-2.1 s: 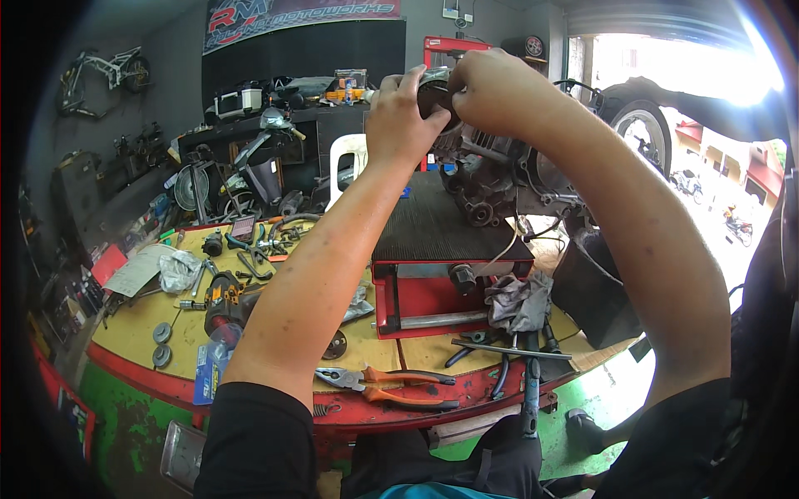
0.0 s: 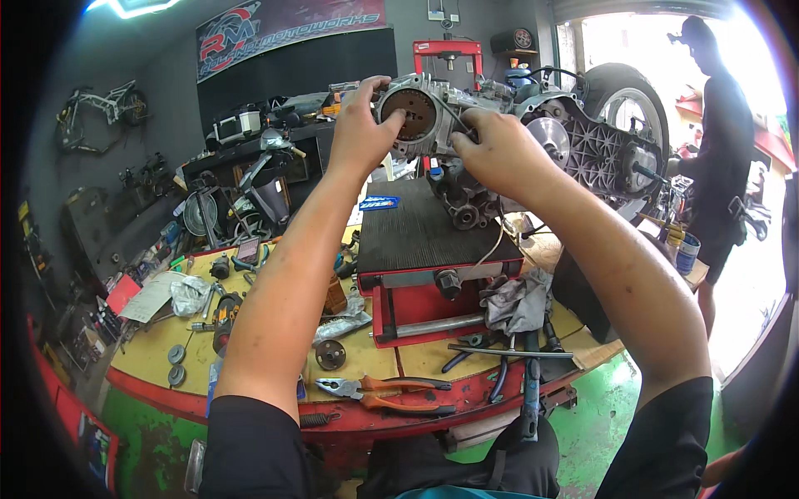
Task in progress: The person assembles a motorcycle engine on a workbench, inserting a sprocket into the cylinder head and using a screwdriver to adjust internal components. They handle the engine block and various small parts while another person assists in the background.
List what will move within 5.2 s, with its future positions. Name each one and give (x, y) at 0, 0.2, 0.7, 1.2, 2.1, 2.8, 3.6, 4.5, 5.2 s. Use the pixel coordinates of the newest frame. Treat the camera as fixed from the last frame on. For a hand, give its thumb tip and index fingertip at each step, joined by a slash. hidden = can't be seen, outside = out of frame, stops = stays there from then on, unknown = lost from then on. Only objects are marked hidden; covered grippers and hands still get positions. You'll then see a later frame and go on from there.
black-handled screwdriver: (464, 125) (451, 132) (436, 125) (427, 107) hidden hidden hidden (433, 127) (441, 90)
left hand: (395, 112)/(384, 82) (397, 111)/(386, 81) (401, 114)/(386, 83) (402, 113)/(387, 80) (411, 118)/(403, 73) (404, 113)/(399, 78) stops
right hand: (458, 136)/(465, 136) (451, 147)/(456, 136) (434, 140)/(442, 128) (430, 108)/(449, 118) (446, 112)/(446, 121) (449, 124)/(444, 126) (447, 127)/(438, 123) (446, 137)/(445, 128) (439, 115)/(445, 101)

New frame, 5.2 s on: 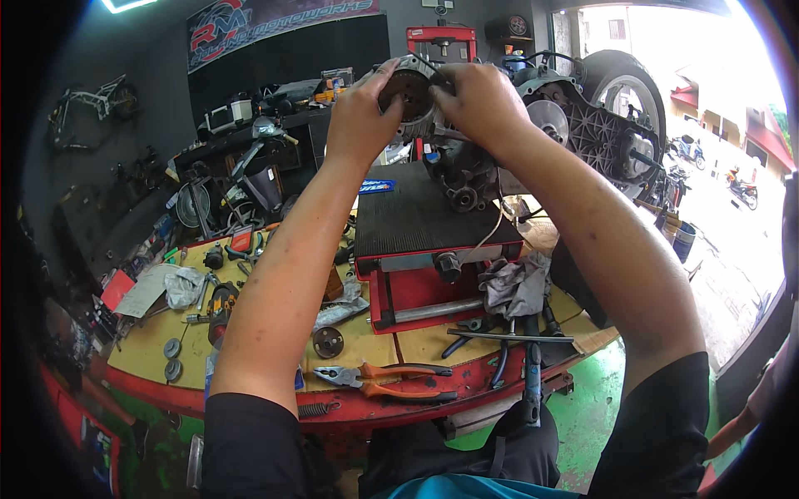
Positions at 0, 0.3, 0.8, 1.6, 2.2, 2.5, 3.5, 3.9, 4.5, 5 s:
black-handled screwdriver: (437, 72) (428, 65) (429, 53) (431, 53) (429, 52) (432, 52) (428, 55) stops
left hand: (398, 97)/(396, 59) (397, 95)/(396, 58) (398, 96)/(395, 57) (400, 97)/(395, 58) (400, 94)/(392, 57) (399, 93)/(393, 58) (391, 102)/(386, 65) (388, 104)/(371, 65) (383, 102)/(378, 57) (389, 98)/(388, 64)
right hand: (435, 97)/(441, 83) (428, 97)/(440, 65) (421, 105)/(431, 57) (418, 105)/(429, 50) (417, 100)/(429, 48) (419, 96)/(430, 50) (424, 96)/(437, 60) (414, 105)/(434, 64) (423, 93)/(434, 67) (424, 94)/(435, 67)

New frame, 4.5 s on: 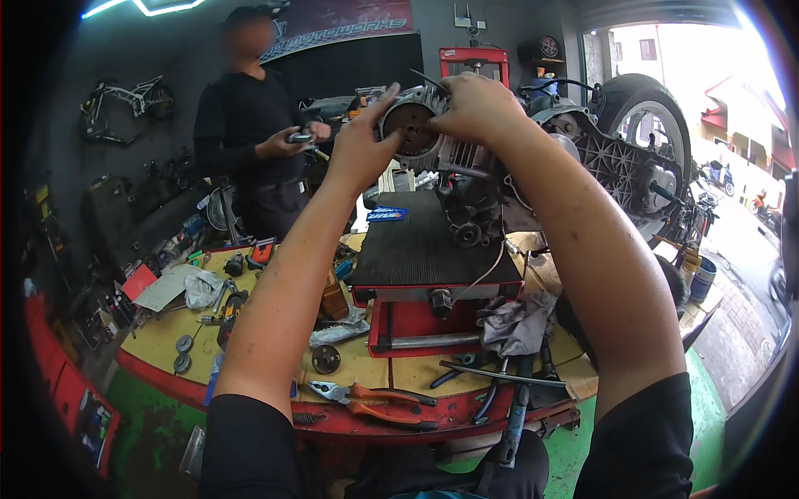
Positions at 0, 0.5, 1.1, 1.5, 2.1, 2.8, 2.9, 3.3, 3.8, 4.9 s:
left hand: (396, 132)/(391, 86) (401, 129)/(401, 94) (399, 127)/(405, 87) (400, 130)/(411, 87) (403, 132)/(413, 90) (403, 131)/(416, 93) (403, 130)/(416, 92) (398, 128)/(412, 95) stops
right hand: (434, 124)/(448, 96) (435, 125)/(449, 96) (427, 128)/(452, 96) (425, 137)/(450, 96) (429, 137)/(451, 101) (438, 129)/(452, 102) (436, 128)/(452, 101) (433, 130)/(454, 96) (433, 127)/(458, 96) (442, 128)/(462, 101)

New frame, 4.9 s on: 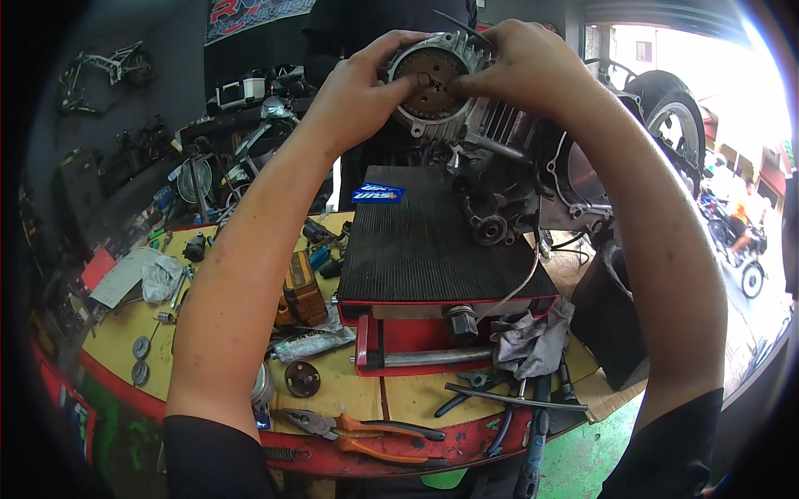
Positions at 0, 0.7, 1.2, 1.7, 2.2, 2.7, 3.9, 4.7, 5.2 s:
black-handled screwdriver: (477, 34) (501, 60) (488, 104) (485, 109) (483, 111) (487, 111) (485, 114) (543, 304) (602, 381)
right hand: (467, 90)/(490, 62) (511, 84)/(494, 43) (515, 132)/(492, 98) (507, 132)/(484, 102) (502, 132)/(479, 105) (511, 134)/(487, 109) (504, 132)/(480, 111) (571, 357)/(557, 308) (612, 408)/(607, 366)

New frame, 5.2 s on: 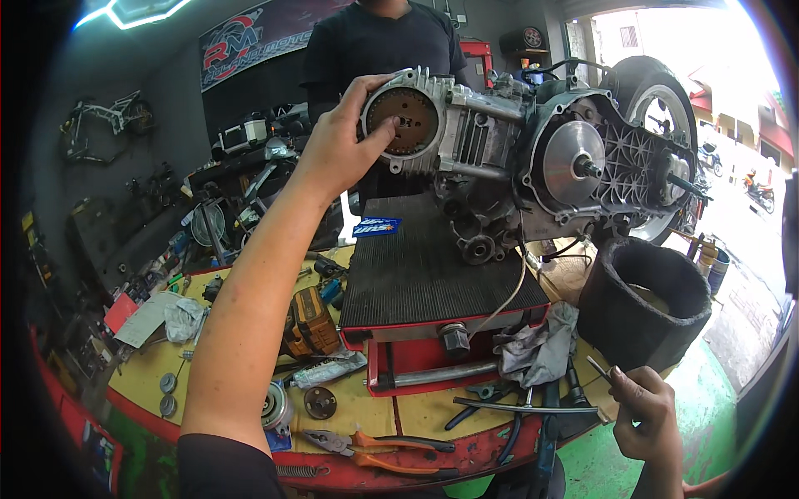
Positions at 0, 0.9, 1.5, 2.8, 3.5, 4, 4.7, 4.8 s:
black-handled screwdriver: (611, 380) (584, 390) hidden (481, 425) (477, 434) stops
brown cam sprocket: (402, 121) (401, 121) (436, 108) (407, 117) (404, 119) (399, 135) (416, 169) (416, 172)
left hand: (394, 119)/(389, 83) (393, 119)/(390, 85) (425, 116)/(407, 82) (396, 113)/(392, 81) (397, 115)/(391, 84) (392, 130)/(386, 90) (399, 180)/(391, 132) (404, 182)/(395, 136)
right hand: (626, 406)/(613, 366) (603, 408)/(602, 394) (614, 383)/(601, 376) (522, 450)/(494, 430) (509, 449)/(492, 430) (507, 450)/(492, 430) outside/(588, 470) outside/(626, 478)

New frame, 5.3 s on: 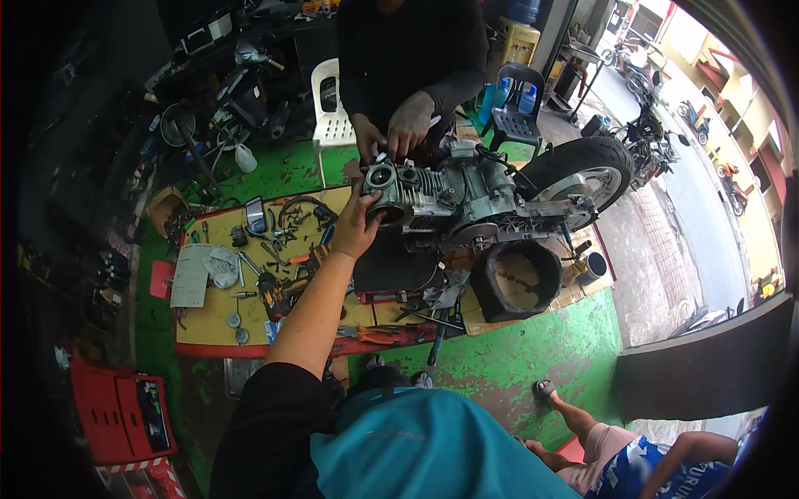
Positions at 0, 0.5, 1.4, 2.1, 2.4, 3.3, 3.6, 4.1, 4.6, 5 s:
short metal camshaft: hidden hidden hidden hidden hidden hidden (415, 59) (415, 59) (482, 85) (481, 133)
right hand: (499, 437)/(508, 430) (482, 418)/(493, 411) (478, 428)/(488, 424) (471, 432)/(480, 430) (474, 433)/(484, 429) (498, 382)/(505, 375) (493, 286)/(507, 267) (478, 149)/(483, 149) (470, 135)/(456, 138) (436, 200)/(441, 168)

